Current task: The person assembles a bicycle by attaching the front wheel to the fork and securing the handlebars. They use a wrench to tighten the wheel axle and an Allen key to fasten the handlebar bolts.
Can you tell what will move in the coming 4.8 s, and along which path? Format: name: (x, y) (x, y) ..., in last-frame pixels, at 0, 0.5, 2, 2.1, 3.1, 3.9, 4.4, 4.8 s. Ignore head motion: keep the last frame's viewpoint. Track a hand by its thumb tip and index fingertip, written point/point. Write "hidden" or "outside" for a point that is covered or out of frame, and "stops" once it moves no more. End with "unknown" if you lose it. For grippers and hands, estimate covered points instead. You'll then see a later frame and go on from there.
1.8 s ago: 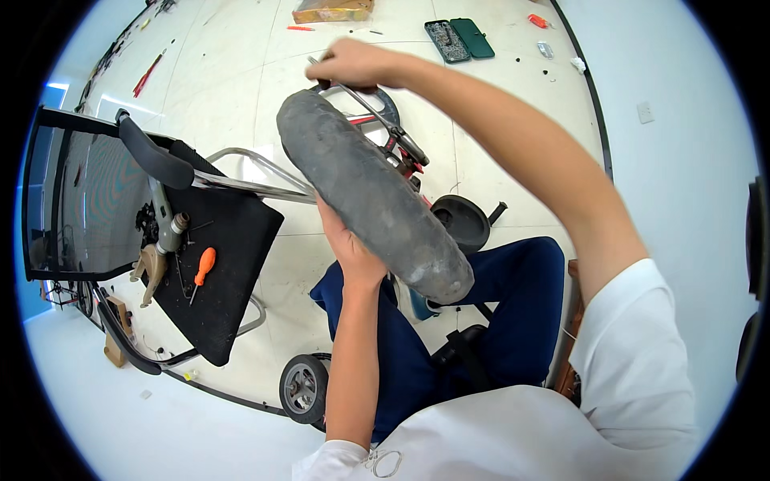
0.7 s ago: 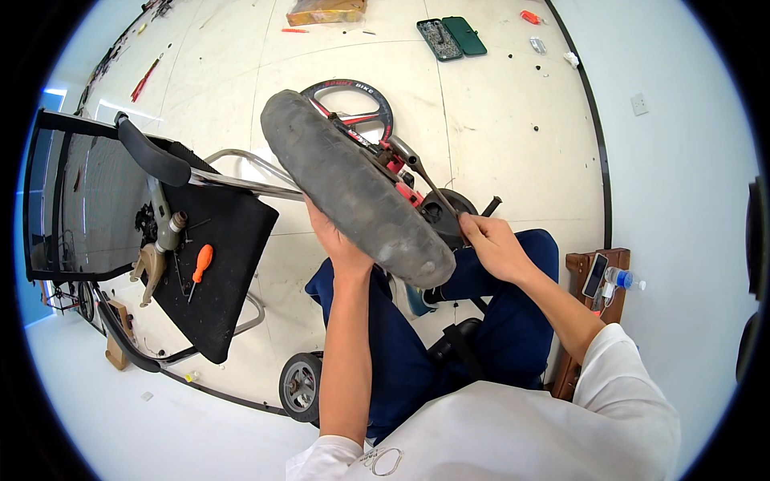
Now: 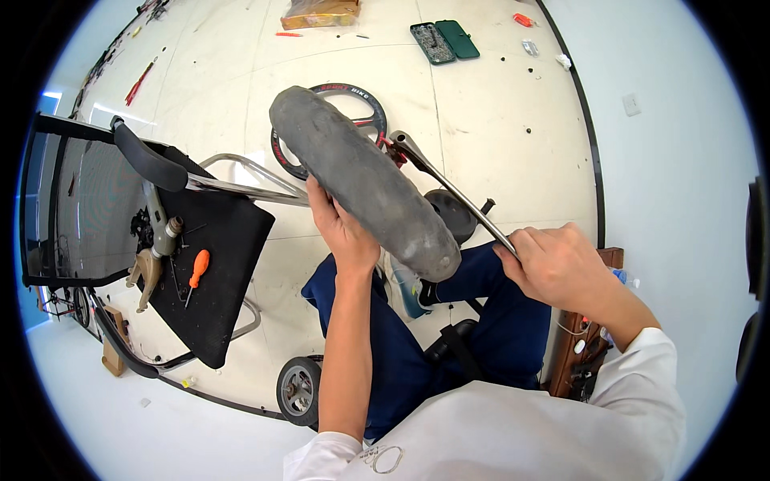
small red bicycle: (387, 162) (377, 184) (379, 200) (386, 195) (377, 191) (392, 221) (367, 232) (366, 229)
adjustable wrench: (457, 195) (391, 237) (291, 149) (296, 102) (371, 233) (532, 280) (499, 283) (503, 272)
left hand: (342, 187)/(338, 169) (281, 233)/(308, 211) (318, 214)/(346, 195) (320, 216)/(347, 197) (250, 289)/(280, 245) (373, 198)/(368, 175) (352, 210)/(342, 200) (355, 207)/(345, 197)
right hand: (498, 252)/(527, 257) (424, 308)/(447, 303) (248, 78)/(269, 97) (256, 68)/(269, 86) (347, 246)/(331, 235) (514, 228)/(507, 204) (453, 240)/(470, 214) (470, 206)/(473, 196)

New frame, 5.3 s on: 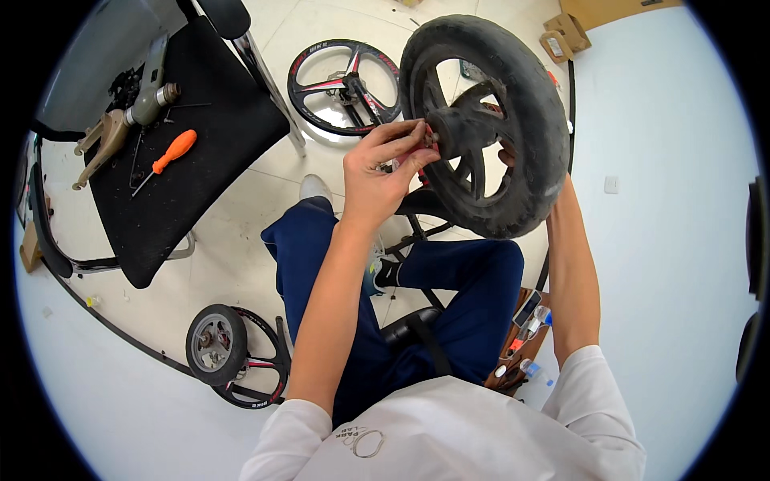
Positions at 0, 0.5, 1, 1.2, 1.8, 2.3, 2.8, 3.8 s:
small red bicycle: (427, 166) (427, 146) (416, 150) (410, 149) (396, 147) (396, 146) (411, 149) (412, 149)
adjustable wrench: (539, 206) (532, 174) (643, 285) (611, 170) (547, 118) (547, 125) (557, 152) (557, 111)
left hand: (429, 154)/(426, 129) (456, 160)/(446, 125) (482, 163)/(471, 125) (483, 161)/(464, 125) (484, 150)/(467, 113) (485, 142)/(470, 102) (500, 166)/(500, 115) (508, 158)/(495, 107)
right hand: (512, 117)/(501, 104) (517, 126)/(517, 112) (719, 213)/(709, 233) (712, 115)/(700, 138) (667, 75)/(630, 95) (673, 116)/(637, 140) (658, 138)/(629, 166) (580, 95)/(590, 88)

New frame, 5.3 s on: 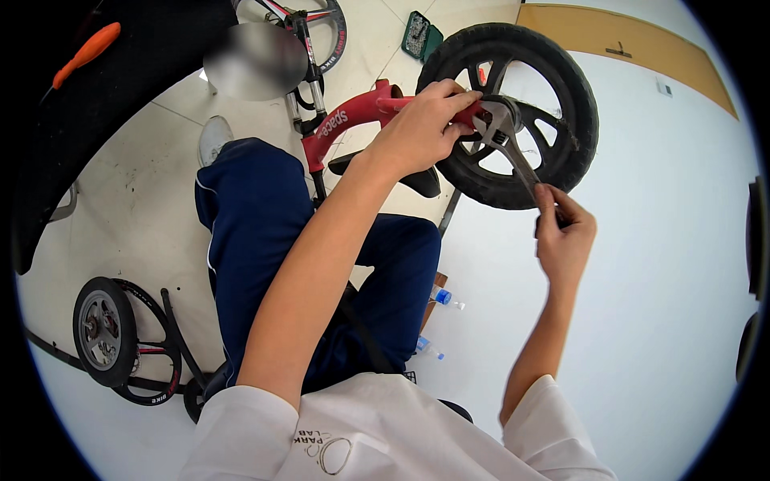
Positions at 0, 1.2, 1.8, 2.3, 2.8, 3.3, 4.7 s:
adjustable wrench: (520, 162) (535, 143) (539, 152) (540, 150) (540, 149) (547, 138) (522, 160)
left hand: (465, 127)/(477, 95) (489, 140)/(510, 101) (491, 146)/(509, 106) (503, 149)/(508, 107) (499, 149)/(505, 105) (483, 141)/(490, 107) (475, 135)/(477, 108)
right hand: (540, 188)/(539, 192) (520, 133)/(533, 149) (525, 147)/(535, 162) (524, 142)/(536, 160) (522, 144)/(534, 165) (525, 134)/(545, 150) (511, 151)/(515, 163)

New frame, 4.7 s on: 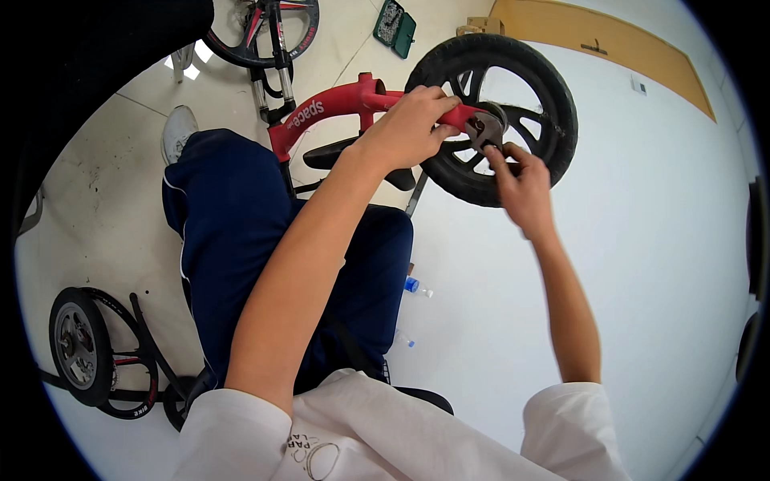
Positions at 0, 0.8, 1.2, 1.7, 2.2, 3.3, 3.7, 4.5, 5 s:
small red bicycle: (361, 99) (361, 94) (362, 92) (358, 91) (367, 96) (378, 97) (390, 98) (408, 105) (404, 96)
adjustable wrench: (499, 156) (457, 134) (464, 124) (453, 124) (402, 121) (424, 65) (414, 64) (327, 115) (384, 119)
left hand: (453, 130)/(455, 102) (469, 148)/(447, 93) (453, 143)/(450, 94) (438, 132)/(458, 84) (366, 119)/(346, 123) (418, 6)/(377, 4) outside/(415, 13) (425, 18)/(392, 30) (421, 124)/(409, 96)
right hand: (489, 148)/(491, 159) (433, 133)/(427, 133) (438, 204)/(446, 189) (482, 149)/(485, 99) (469, 136)/(469, 93) (482, 136)/(511, 98) (543, 124)/(561, 105) (538, 133)/(560, 108) (537, 137)/(562, 114)

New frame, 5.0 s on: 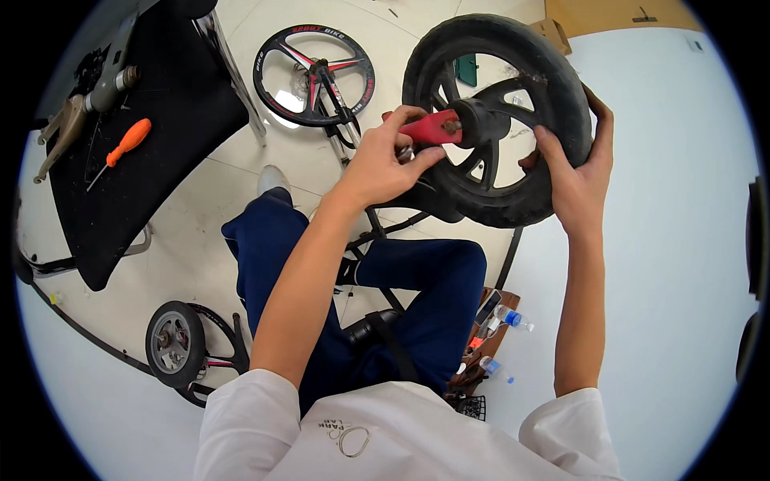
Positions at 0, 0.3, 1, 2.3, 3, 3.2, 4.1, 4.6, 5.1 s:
small red bicycle: (403, 130) (377, 131) (355, 131) (384, 146) (388, 148) (421, 162) (431, 150) (423, 173) (330, 161)
adjustable wrench: (405, 154) (402, 150) (376, 144) (335, 151) (332, 143) (305, 146) (146, 143) stops
left hand: (439, 150)/(426, 126) (442, 152)/(425, 119) (437, 137)/(416, 118) (363, 148)/(344, 111) (356, 139)/(345, 111) (341, 124)/(338, 110) (301, 137)/(276, 102) (353, 220)/(305, 156) (317, 230)/(224, 163)
right hand: (542, 127)/(571, 90) (537, 116)/(560, 76) (519, 114)/(545, 63) (416, 201)/(443, 172) (441, 190)/(461, 168) (460, 177)/(478, 162) (500, 169)/(514, 159) (421, 240)/(438, 203) (385, 219)/(382, 228)

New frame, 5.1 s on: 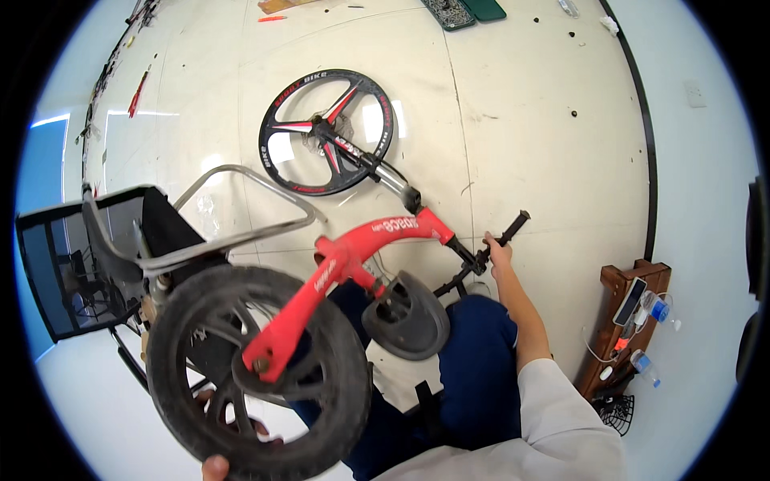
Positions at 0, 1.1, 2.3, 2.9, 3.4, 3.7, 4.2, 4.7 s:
small red bicycle: (349, 250) (231, 205) (270, 50) (193, 107) (266, 125) (275, 116) (216, 82) (177, 72)
left hand: (213, 453)/(198, 389) (241, 397)/(260, 377) (197, 142)/(196, 160) (130, 146)/(137, 159) (349, 154)/(308, 150) (327, 157)/(313, 169) (245, 148)/(254, 149) (136, 186)/(138, 194)

